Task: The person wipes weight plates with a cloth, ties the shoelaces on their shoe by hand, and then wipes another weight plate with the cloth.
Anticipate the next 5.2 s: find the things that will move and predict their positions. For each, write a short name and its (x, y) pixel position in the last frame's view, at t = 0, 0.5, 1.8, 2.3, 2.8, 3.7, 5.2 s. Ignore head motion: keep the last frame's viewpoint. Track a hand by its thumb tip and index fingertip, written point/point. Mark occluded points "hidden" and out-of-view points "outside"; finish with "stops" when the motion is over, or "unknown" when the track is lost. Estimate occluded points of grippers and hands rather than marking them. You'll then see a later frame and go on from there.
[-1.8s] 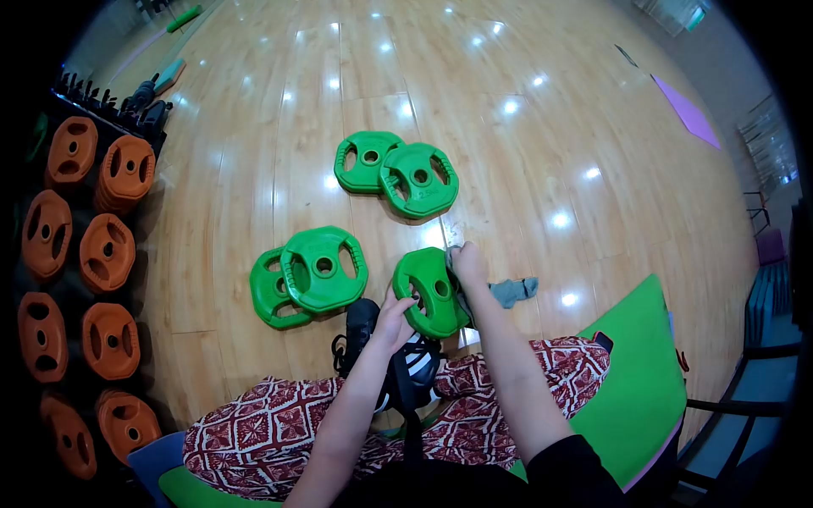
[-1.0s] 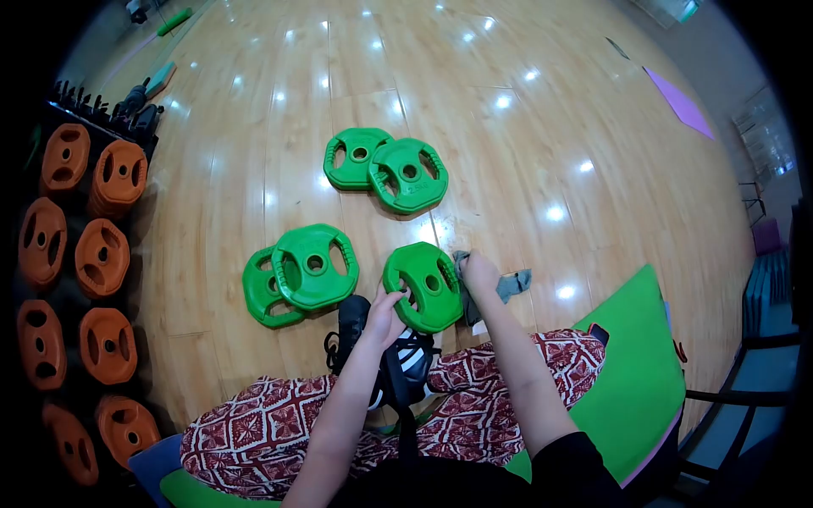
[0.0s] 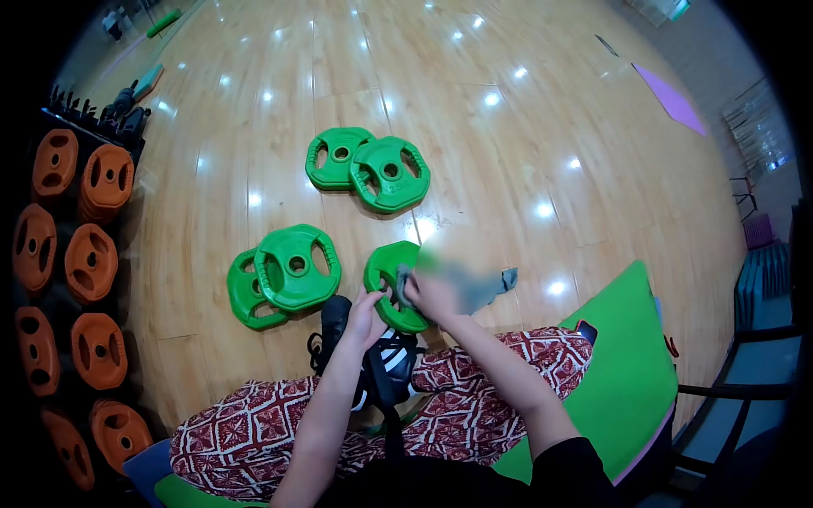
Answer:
right hand: (413, 276)/(423, 276) (420, 272)/(426, 274) (413, 296)/(415, 287) (413, 297)/(415, 272) (402, 282)/(416, 264) (419, 266)/(422, 264) (415, 275)/(423, 265)

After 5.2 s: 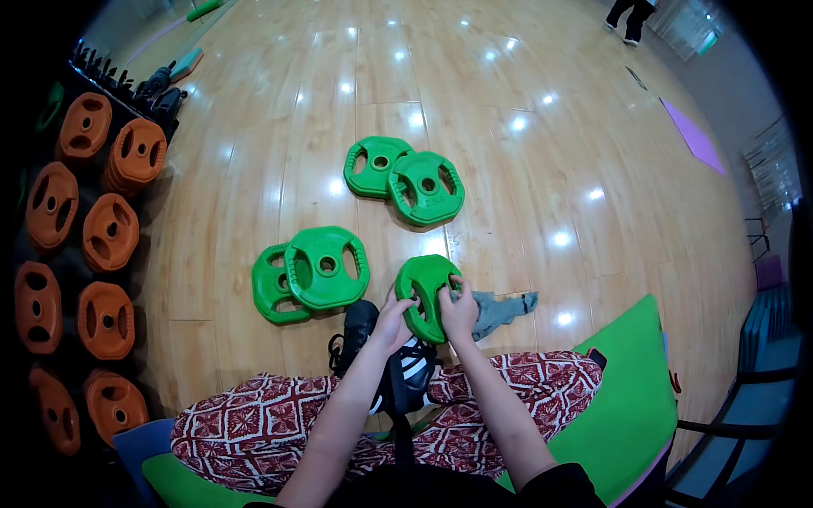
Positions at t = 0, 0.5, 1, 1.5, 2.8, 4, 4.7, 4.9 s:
right hand: (444, 288)/(452, 280) (460, 252)/(464, 242) (438, 266)/(439, 253) (470, 273)/(478, 277) (467, 291)/(474, 290) (433, 263)/(440, 269) (437, 261)/(441, 265) (454, 264)/(459, 270)

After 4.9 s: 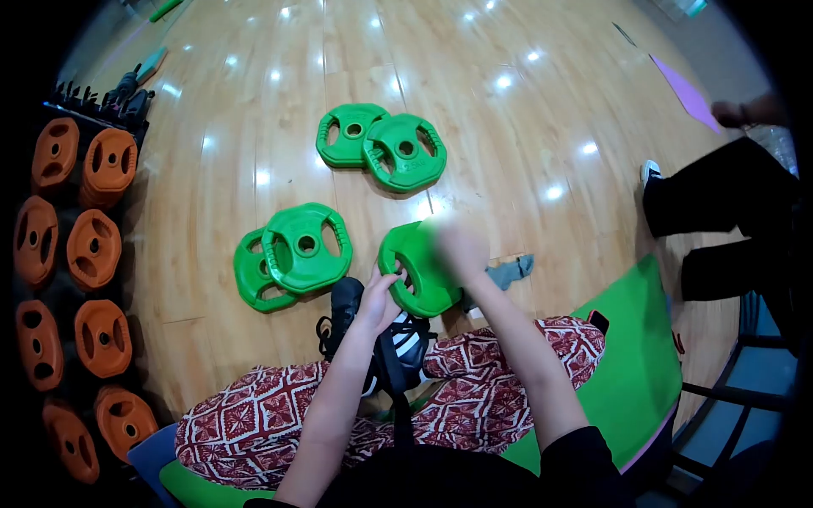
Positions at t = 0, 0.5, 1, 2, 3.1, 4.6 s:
right hand: (440, 231)/(446, 236) (534, 202)/(544, 195) (436, 214)/(448, 204) (446, 222)/(454, 217) (454, 253)/(458, 247) (467, 251)/(473, 254)

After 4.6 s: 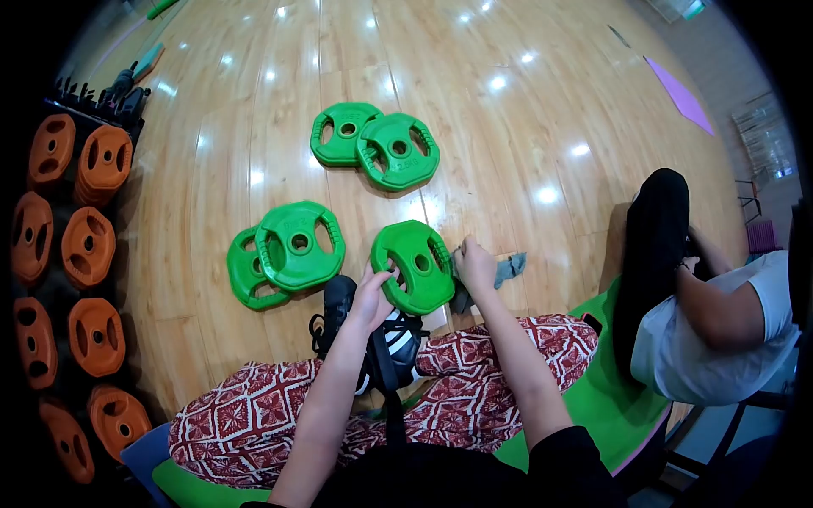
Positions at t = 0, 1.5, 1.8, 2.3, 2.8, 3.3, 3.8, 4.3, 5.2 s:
green weight plate: (413, 267) (447, 250) (442, 255) (446, 253) (440, 268) (399, 278) stops
gray cloth: (485, 276) (470, 270) (473, 267) (474, 268) (482, 270) (458, 272) (469, 272) (475, 275) (471, 279)
left hand: (388, 274)/(388, 250) (417, 269)/(420, 250) (419, 273)/(425, 256) (418, 266)/(429, 251) (410, 257)/(426, 248) (370, 260)/(368, 245) stops
right hand: (459, 249)/(465, 252) (495, 219)/(500, 225) (484, 224)/(491, 234) (484, 227)/(494, 235) (476, 246)/(480, 252) (456, 234)/(459, 243) (411, 225)/(417, 228) (428, 241)/(434, 243) (416, 254)/(424, 258)

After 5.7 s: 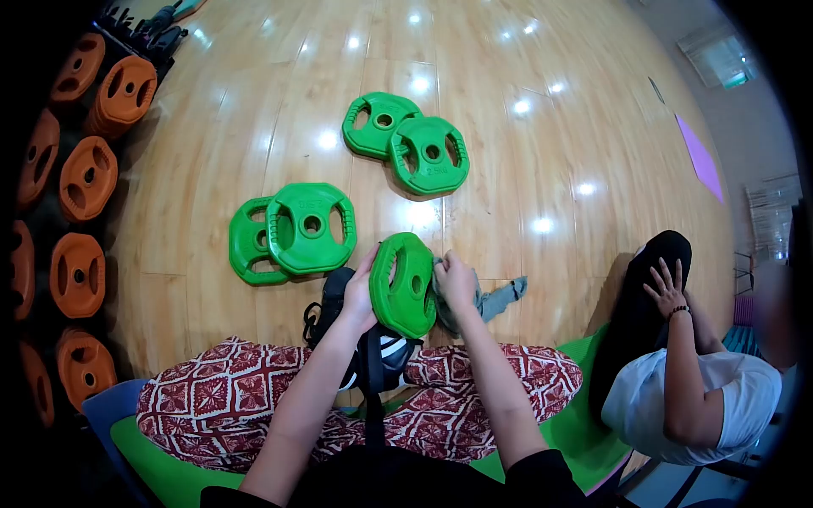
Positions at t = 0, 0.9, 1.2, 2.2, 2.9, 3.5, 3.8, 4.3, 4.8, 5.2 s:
green weight plate: (404, 284) (405, 285) (406, 283) (353, 201) (349, 208) stops
gray cloth: (478, 301) (488, 288) (480, 297) (527, 293) (521, 287) (503, 302) (526, 294) stops
left hand: (382, 265)/(379, 246) (385, 266)/(383, 248) (377, 259)/(392, 253) (330, 186)/(316, 184) (421, 195)/(415, 192) (403, 301)/(405, 294) (415, 304)/(419, 298) (431, 239)/(435, 227) (423, 249)/(423, 237) (415, 253)/(417, 239)
right hand: (438, 262)/(446, 265) (432, 227)/(437, 229) (448, 249)/(454, 248) (501, 256)/(506, 260) (508, 250)/(513, 257) (491, 261)/(493, 255) (522, 268)/(520, 262) (466, 266)/(470, 263) (469, 249)/(469, 234) (460, 259)/(466, 253)

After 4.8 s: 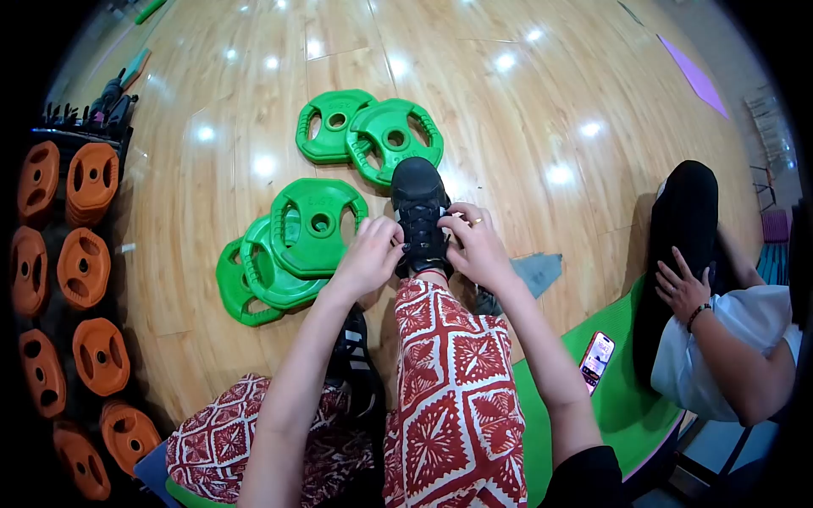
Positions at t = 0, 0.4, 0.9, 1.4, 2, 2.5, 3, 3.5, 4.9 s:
left hand: (401, 254)/(397, 241) (393, 261)/(392, 244) (380, 251)/(383, 235) (402, 263)/(402, 252) (388, 231)/(394, 232) (409, 264)/(398, 253) (406, 263)/(401, 261) (408, 259)/(400, 250) (436, 243)/(452, 234)
right hand: (454, 240)/(449, 224) (445, 257)/(450, 247) (457, 240)/(464, 256) (531, 95)/(519, 97) (455, 241)/(454, 211) (449, 269)/(451, 254) (428, 266)/(437, 264) (442, 238)/(450, 228) (459, 191)/(459, 215)

